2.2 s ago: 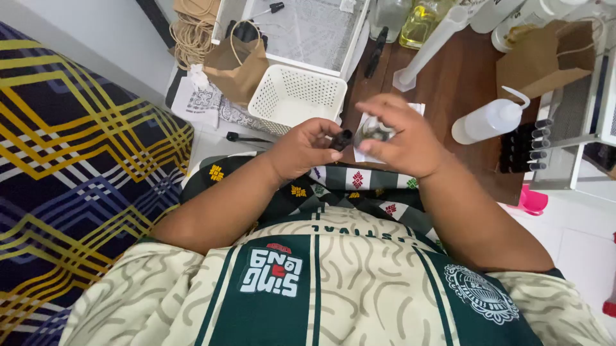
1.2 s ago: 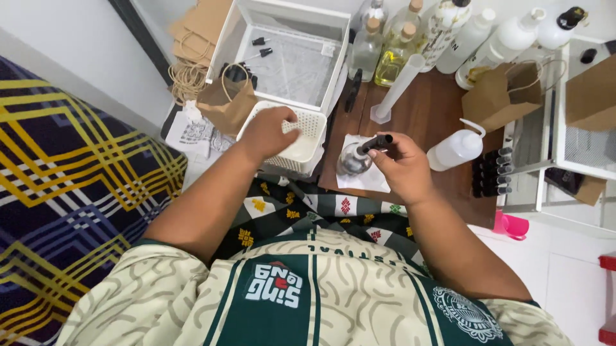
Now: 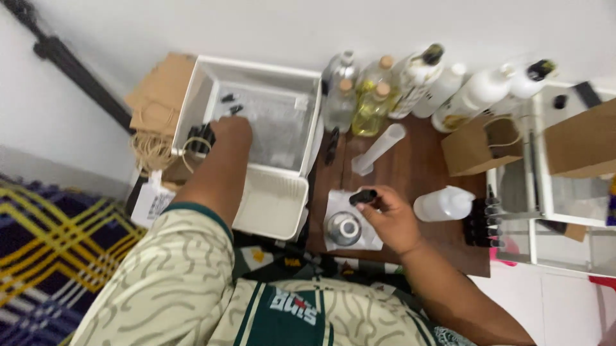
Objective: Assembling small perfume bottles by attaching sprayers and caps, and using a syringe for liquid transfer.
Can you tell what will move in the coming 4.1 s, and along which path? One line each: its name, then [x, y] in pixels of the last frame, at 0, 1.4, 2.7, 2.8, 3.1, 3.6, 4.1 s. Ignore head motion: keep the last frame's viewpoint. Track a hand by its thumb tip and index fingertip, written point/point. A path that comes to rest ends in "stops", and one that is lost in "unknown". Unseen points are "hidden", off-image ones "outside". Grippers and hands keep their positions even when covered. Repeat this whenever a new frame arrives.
small black perfume bottle: [363, 197] [368, 199] [339, 263] [341, 264] [339, 276] [336, 280] [338, 284]
black sprayer with dip tube: [236, 109] [226, 69] [260, 298] [271, 307] [307, 316] [325, 312] [328, 311]
left hand: [242, 130]/[240, 131] [227, 74]/[227, 64] [262, 286]/[264, 256] [272, 294]/[276, 266] [306, 303]/[316, 280] [326, 302]/[340, 283] [328, 310]/[338, 286]
right hand: [359, 206]/[365, 191] [363, 206]/[367, 193] [333, 275]/[339, 260] [333, 277]/[341, 264] [331, 289]/[337, 274] [328, 292]/[335, 284] [341, 291]/[323, 281]

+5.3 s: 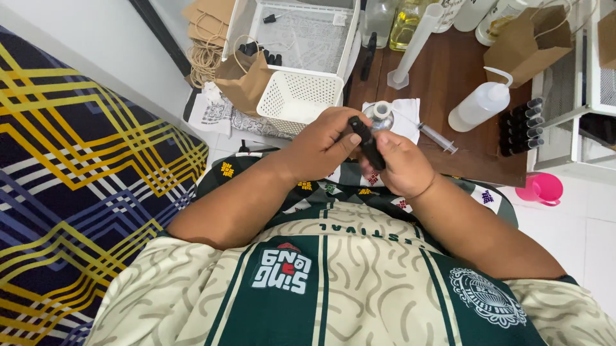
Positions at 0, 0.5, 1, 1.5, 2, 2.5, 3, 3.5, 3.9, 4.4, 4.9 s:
small black perfume bottle: [372, 154] [368, 144] [365, 149] [369, 180] [361, 156] [378, 168] [395, 129] [426, 129] [430, 130] stops
black sprayer with dip tube: [359, 128] [358, 128] [339, 133] [344, 152] [348, 136] [358, 146] [409, 103] [443, 111] [446, 115] [445, 119] [447, 120]
left hand: [355, 134]/[366, 123] [357, 132]/[371, 123] [359, 129]/[348, 139] [363, 143]/[358, 169] [347, 115]/[332, 140] [352, 138]/[365, 139] [303, 121]/[306, 107] [242, 115]/[262, 110] [240, 115]/[260, 109] [238, 117]/[257, 111] [236, 118]/[255, 113]
right hand: [381, 135]/[365, 150] [360, 159]/[366, 139] [353, 154]/[359, 148] [367, 158]/[355, 171] [362, 143]/[356, 157] [380, 145]/[358, 156] [402, 114]/[397, 111] [455, 98]/[431, 115] [454, 101]/[439, 116] [452, 106]/[437, 119] [455, 109]/[440, 121]

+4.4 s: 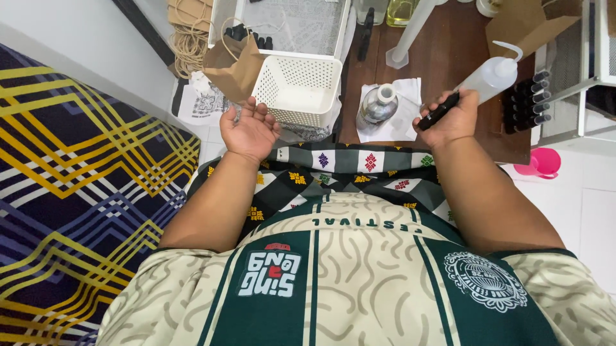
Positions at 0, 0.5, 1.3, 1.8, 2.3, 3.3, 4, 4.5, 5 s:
small black perfume bottle: [434, 115] [435, 116] [432, 111] [424, 110] [389, 70] [363, 57] [365, 63] [361, 60] [361, 60]
black sprayer with dip tube: [451, 100] [453, 101] [452, 96] [439, 94] [392, 58] [371, 50] [371, 54] [364, 48] [364, 48]
left hand: [232, 108]/[251, 101] [230, 110]/[250, 104] [230, 110]/[250, 104] [231, 109]/[253, 102] [237, 102]/[264, 90] [236, 94]/[267, 83] [236, 95]/[267, 84] [236, 98]/[262, 92] [260, 105]/[275, 108]
right hand: [459, 86]/[443, 101] [461, 89]/[445, 102] [462, 84]/[445, 99] [448, 82]/[433, 97] [386, 78]/[389, 65] [364, 67]/[371, 57] [364, 77]/[373, 72] [379, 66]/[382, 62] [375, 117]/[387, 80]

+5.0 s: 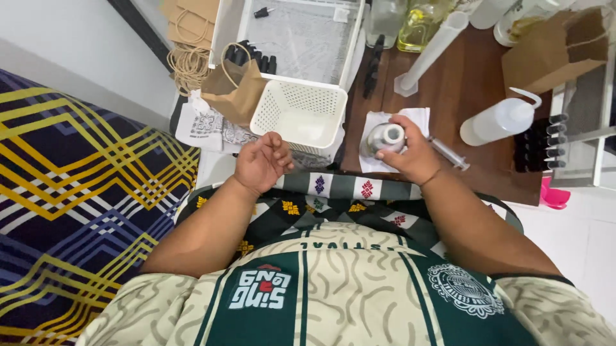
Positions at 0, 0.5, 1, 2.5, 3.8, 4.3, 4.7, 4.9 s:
white bottle stopper: [393, 135] [393, 138] [391, 138] [393, 144] [386, 141] [389, 137] [395, 126] [427, 116]
left hand: [261, 141]/[277, 143] [379, 155]/[399, 126] [384, 148]/[385, 128] [377, 148]/[381, 118] [228, 150]/[252, 139] [225, 149]/[249, 137] stops
right hand: [380, 155]/[394, 117] [377, 168]/[380, 121] [378, 164]/[384, 123] [384, 160]/[385, 136] [391, 150]/[382, 131] [386, 139]/[400, 130] [399, 133]/[402, 119] [432, 122]/[436, 111]

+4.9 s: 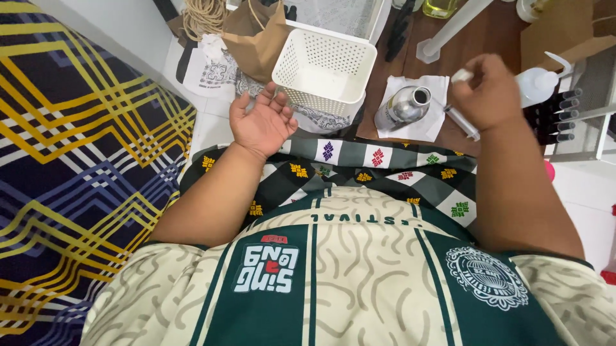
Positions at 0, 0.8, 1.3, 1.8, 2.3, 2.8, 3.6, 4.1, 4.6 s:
clear syringe with tube: [462, 122] [460, 117] [458, 114] [522, 59] [526, 81] [485, 86] [413, 106] stops
left hand: [248, 95]/[273, 88] [248, 97]/[275, 88] [257, 94]/[281, 88] [258, 93]/[281, 87] [255, 95]/[278, 88] [260, 100]/[282, 92] [420, 117]/[428, 95] [424, 110]/[417, 103] [417, 107]/[411, 103]
right hand: [462, 85]/[468, 74] [444, 106]/[451, 107] [463, 126]/[465, 121] [535, 64]/[544, 60] [522, 96]/[526, 68] [482, 84]/[479, 77] [406, 111]/[409, 92] [410, 109]/[410, 102] [402, 109]/[412, 109]

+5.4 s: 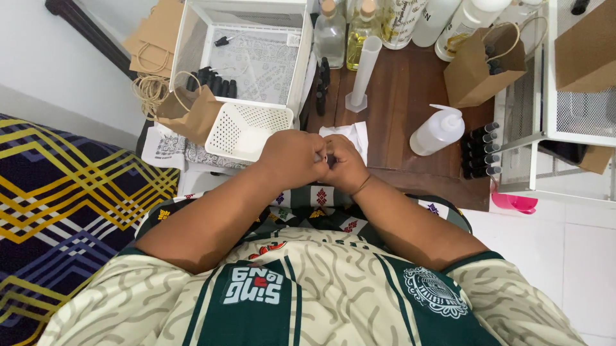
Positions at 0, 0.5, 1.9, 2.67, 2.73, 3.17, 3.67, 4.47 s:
clear syringe with tube: [328, 158] [320, 158] [490, 27] [473, 27] [472, 27] [470, 24] [461, 42] [407, 139]
left hand: [327, 156]/[319, 154] [326, 163]/[326, 149] [175, 162]/[200, 152] [172, 162]/[197, 152] [172, 162]/[197, 152] [170, 163]/[196, 153] [168, 164]/[193, 154] [174, 169]/[198, 160]
right hand: [312, 161]/[323, 159] [319, 159]/[315, 144] [530, 17]/[524, 15] [503, 20]/[495, 24] [502, 19]/[495, 22] [508, 8]/[502, 21] [490, 46]/[481, 43] [431, 134]/[433, 135]

